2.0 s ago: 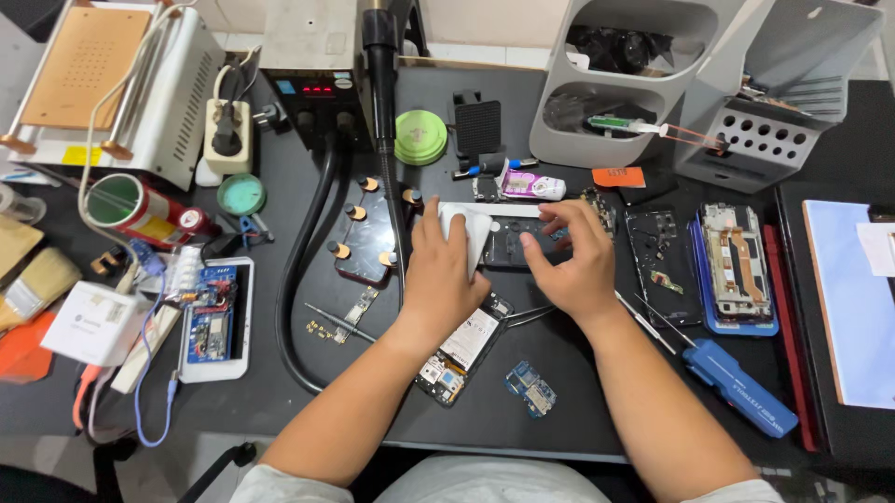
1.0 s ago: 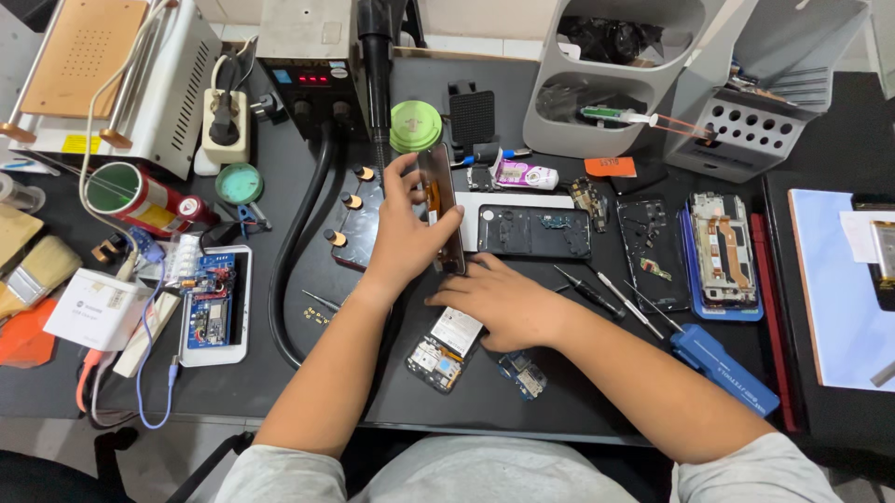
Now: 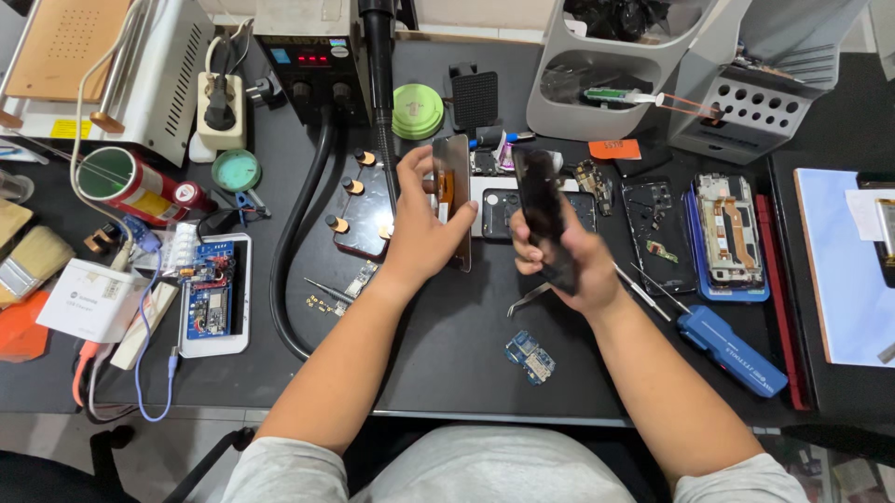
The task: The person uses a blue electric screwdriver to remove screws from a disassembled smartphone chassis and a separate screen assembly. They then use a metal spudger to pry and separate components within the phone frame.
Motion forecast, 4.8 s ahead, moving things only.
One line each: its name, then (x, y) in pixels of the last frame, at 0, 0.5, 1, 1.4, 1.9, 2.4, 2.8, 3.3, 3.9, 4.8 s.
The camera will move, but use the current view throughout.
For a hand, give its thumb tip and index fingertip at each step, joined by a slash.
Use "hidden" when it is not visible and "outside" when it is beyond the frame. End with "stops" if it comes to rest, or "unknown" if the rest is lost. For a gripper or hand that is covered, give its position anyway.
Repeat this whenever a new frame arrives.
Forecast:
black smartphone chassis: (545, 219) (570, 196) (544, 211) (490, 230) (444, 209) (448, 209) (447, 207) (448, 214) (433, 213) (437, 217)
curved metal tweezers: (529, 298) (529, 298) (529, 298) (527, 296) (526, 294) (532, 243) (529, 226) (516, 227) (500, 219) (498, 218)
left hand: (474, 205)/(429, 144) (484, 231)/(456, 172) (470, 225)/(460, 181) (455, 175)/(514, 178) (390, 165)/(469, 159) (398, 167)/(473, 167) (393, 173)/(465, 160) (387, 194)/(455, 168) (372, 208)/(435, 175) (379, 208)/(444, 182)
right hand: (576, 235)/(529, 188) (617, 187)/(549, 177) (590, 196)/(518, 196) (534, 211)/(489, 204) (532, 299)/(532, 292) (541, 218)/(538, 221) (517, 230)/(524, 221) (511, 230)/(509, 214) (499, 237)/(492, 213) (501, 237)/(491, 212)

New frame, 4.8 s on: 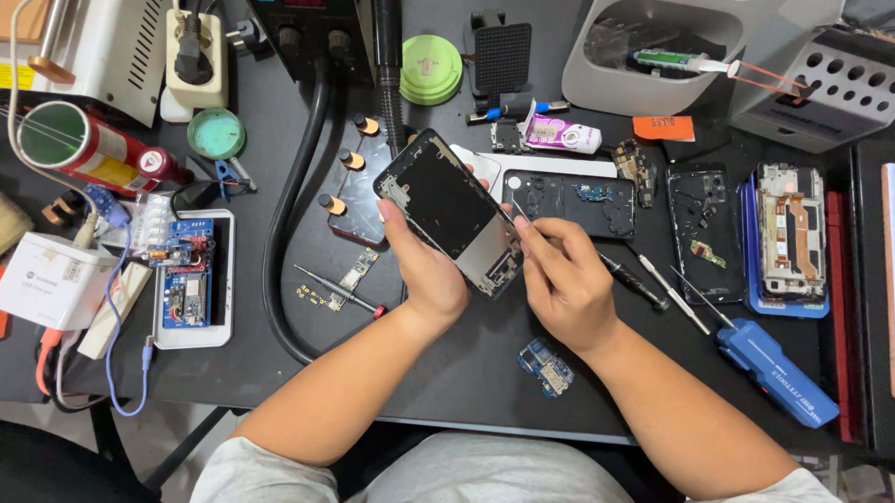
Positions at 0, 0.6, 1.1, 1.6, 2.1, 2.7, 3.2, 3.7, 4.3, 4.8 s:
black smartphone chassis: (450, 214) (466, 222) (526, 260) (528, 260) (528, 261) (531, 262) (529, 262) (528, 265) stops
curved metal tweezers: (527, 221) (529, 219) (575, 201) (585, 204) (583, 205) (581, 203) (582, 203) (594, 207) (569, 213) (570, 210)
left hand: (378, 201)/(461, 169) (407, 210)/(479, 191) (491, 231)/(540, 214) (488, 217)/(543, 215) (487, 218)/(541, 213) (495, 238)/(539, 216) (495, 231)/(544, 219) (484, 196)/(561, 213) (506, 210)/(559, 219) (505, 212)/(558, 218)
right hand: (529, 245)/(520, 215) (528, 243)/(521, 216) (568, 221)/(568, 193) (581, 224)/(585, 197) (580, 223)/(583, 198) (579, 232)/(577, 198) (580, 225)/(580, 198) (589, 232)/(588, 207) (568, 228)/(567, 207) (569, 228)/(568, 205)

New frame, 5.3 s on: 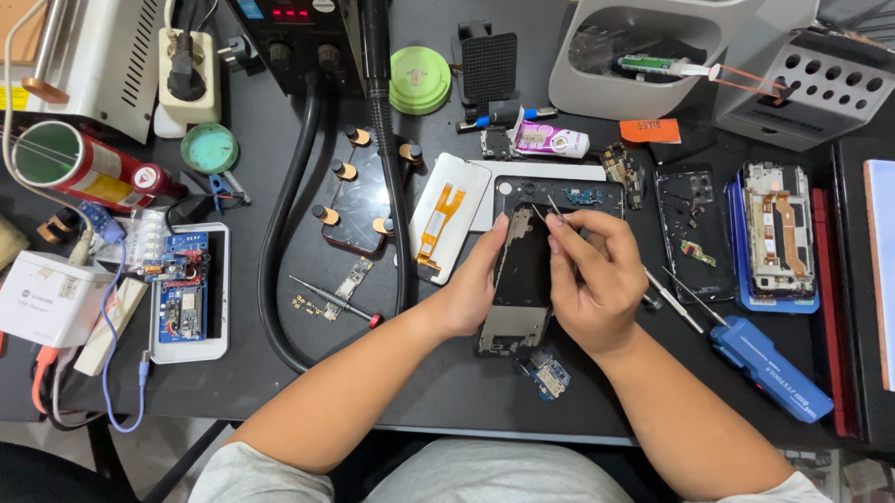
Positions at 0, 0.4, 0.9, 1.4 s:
curved metal tweezers: (555, 218) (553, 223) (548, 235) (525, 253)
right hand: (556, 235)/(556, 214) (555, 237)/(553, 220) (541, 246)/(532, 229) (531, 262)/(517, 248)

